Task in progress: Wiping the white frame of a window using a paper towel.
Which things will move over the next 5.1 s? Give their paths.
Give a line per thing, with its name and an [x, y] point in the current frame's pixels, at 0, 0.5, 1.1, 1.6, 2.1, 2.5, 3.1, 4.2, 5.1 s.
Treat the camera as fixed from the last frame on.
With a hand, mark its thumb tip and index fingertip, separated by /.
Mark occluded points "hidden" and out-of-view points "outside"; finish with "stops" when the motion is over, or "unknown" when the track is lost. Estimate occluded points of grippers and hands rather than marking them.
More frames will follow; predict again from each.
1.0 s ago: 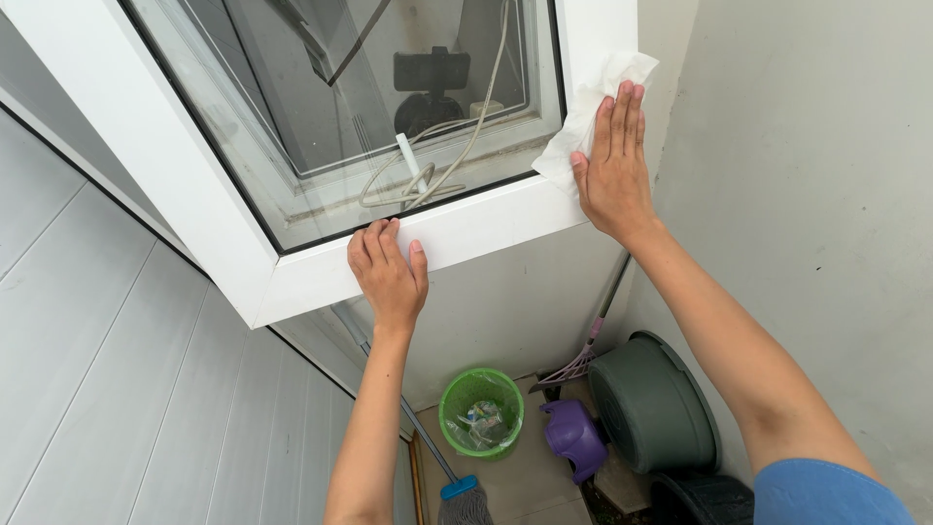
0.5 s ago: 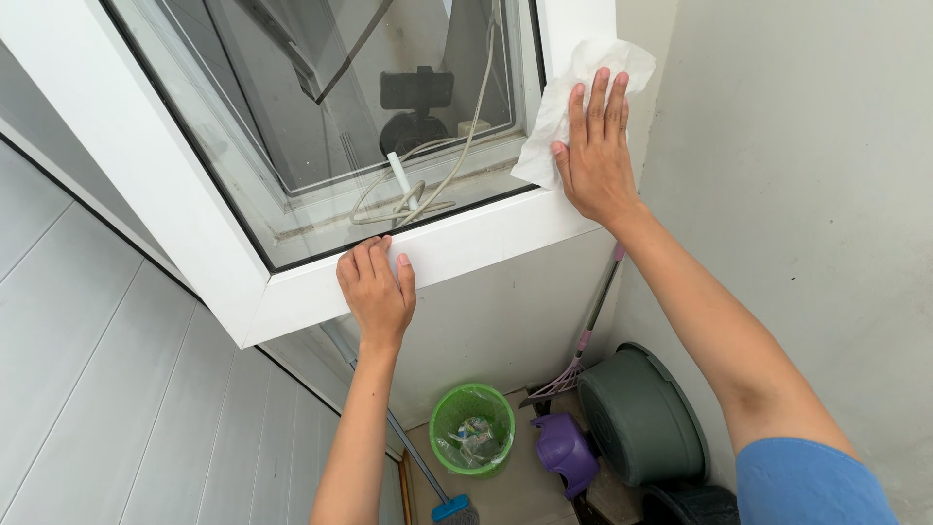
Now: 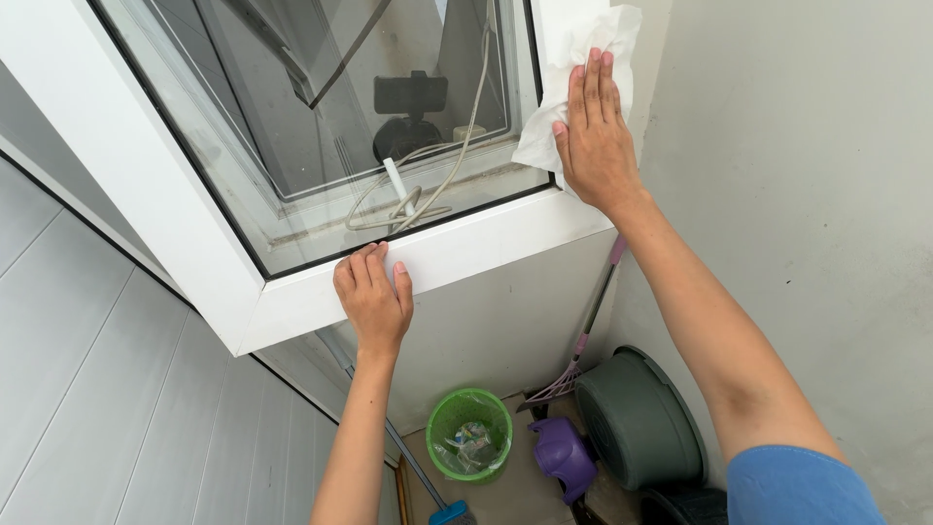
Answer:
white paper towel: [580, 88] [594, 127] [585, 49] [608, 201] [595, 90] outside [584, 39] [569, 208] [588, 190]
left hand: [399, 263]/[386, 250] [404, 264]/[391, 251] [397, 266]/[387, 246] [402, 266]/[388, 251] [395, 259]/[388, 250] [389, 239]/[381, 241] [391, 241]/[388, 251] [402, 242]/[394, 248] [399, 244]/[391, 247]
right hand: [557, 123]/[576, 70] [560, 157]/[582, 106] [548, 60]/outside [574, 217]/[595, 168] [557, 116]/[578, 63] outside [549, 50]/outside [542, 245]/[547, 198] [553, 221]/[573, 174]

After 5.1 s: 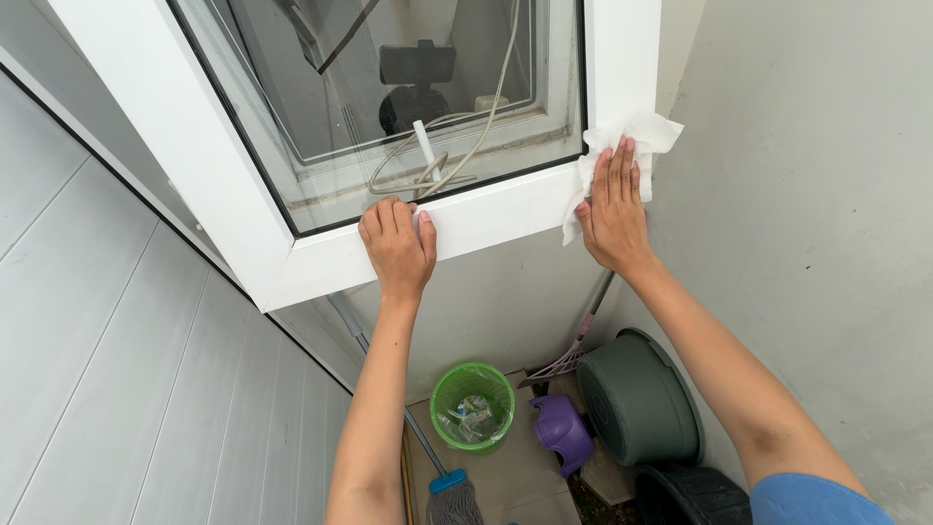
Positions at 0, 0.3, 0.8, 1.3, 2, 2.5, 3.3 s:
white paper towel: [618, 168] [631, 51] outside [630, 125] [382, 229] [446, 213] [485, 196]
left hand: [423, 214]/[413, 217] [420, 215]/[411, 215] [419, 220]/[410, 219] [428, 219]/[415, 217] [331, 299]/[333, 276] [351, 278]/[349, 255] [376, 274]/[378, 252]
right hand: [579, 198]/[603, 150] [587, 80]/[612, 22] outside [596, 155]/[618, 100] [350, 258]/[343, 219] [416, 243]/[411, 203] [453, 247]/[460, 186]

